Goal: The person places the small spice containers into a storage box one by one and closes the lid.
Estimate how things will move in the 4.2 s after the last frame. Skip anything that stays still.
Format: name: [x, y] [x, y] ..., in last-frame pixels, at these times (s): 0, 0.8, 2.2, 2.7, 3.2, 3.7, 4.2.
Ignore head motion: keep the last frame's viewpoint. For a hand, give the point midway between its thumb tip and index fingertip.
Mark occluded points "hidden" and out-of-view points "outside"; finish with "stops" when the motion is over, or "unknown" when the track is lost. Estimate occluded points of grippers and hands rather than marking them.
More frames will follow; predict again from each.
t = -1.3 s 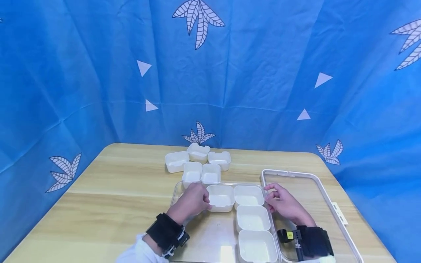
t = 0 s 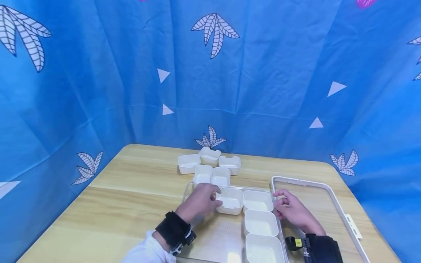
left hand: [217, 200] [198, 179] [172, 160] [174, 162] [179, 166] [178, 170] [175, 171]

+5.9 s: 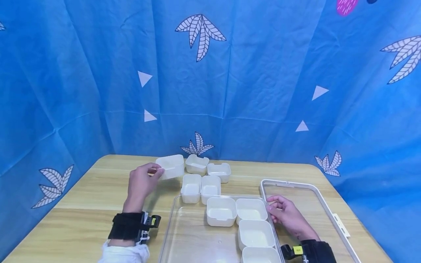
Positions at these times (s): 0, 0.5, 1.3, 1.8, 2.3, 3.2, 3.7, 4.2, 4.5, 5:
small white spice container: [170, 167] [178, 167] [190, 172] [195, 177] [201, 183] [213, 199] [218, 207] [219, 211] [220, 213] [223, 219]
left hand: [156, 169] [164, 170] [176, 175] [181, 179] [187, 188] [197, 206] [201, 213] [203, 219] [204, 223] [206, 228]

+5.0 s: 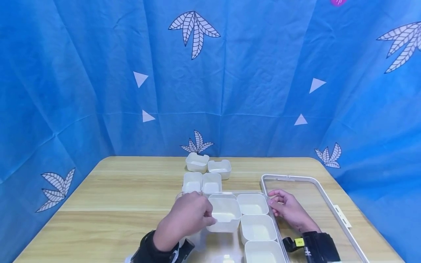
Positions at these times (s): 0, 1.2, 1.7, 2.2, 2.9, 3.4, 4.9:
small white spice container: [223, 215] [225, 227] stops
left hand: [207, 224] [206, 234] [205, 235] [206, 234] [207, 237] [210, 238] [190, 195]

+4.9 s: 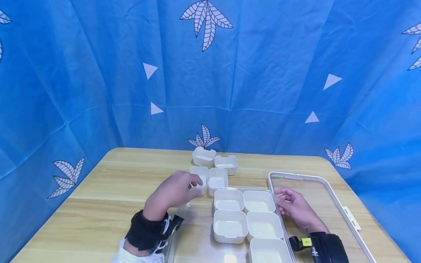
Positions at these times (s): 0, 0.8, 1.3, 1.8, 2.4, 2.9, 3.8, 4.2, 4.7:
small white spice container: [199, 178] [199, 178] [199, 178] [196, 178] [195, 179] [178, 186] [174, 184] [172, 178] [174, 174]
left hand: [197, 190] [174, 175] [179, 182] [180, 188] [179, 181] [175, 189] [160, 195] [161, 189] [161, 186]

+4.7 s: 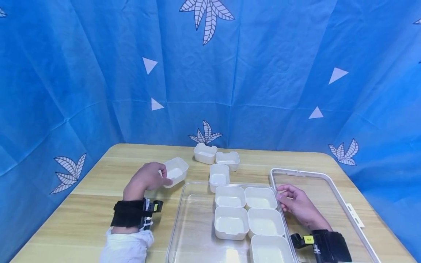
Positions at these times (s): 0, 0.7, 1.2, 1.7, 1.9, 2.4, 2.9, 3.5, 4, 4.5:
small white spice container: [174, 172] [179, 167] [187, 172] [193, 175] [197, 177] [207, 189] [214, 201] [219, 211] [224, 218] [229, 228]
left hand: [162, 183] [166, 181] [173, 184] [179, 187] [181, 190] [188, 201] [194, 211] [198, 224] [201, 232] [208, 242]

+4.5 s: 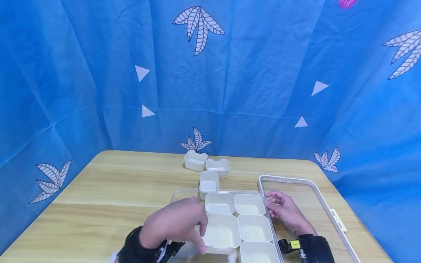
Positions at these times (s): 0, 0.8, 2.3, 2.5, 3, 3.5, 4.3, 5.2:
small white spice container: [220, 233] [224, 246] [223, 254] [223, 255] [223, 256] [222, 255] [222, 248] [222, 248]
left hand: [198, 247] [202, 258] outside outside outside outside [192, 191] [186, 165]

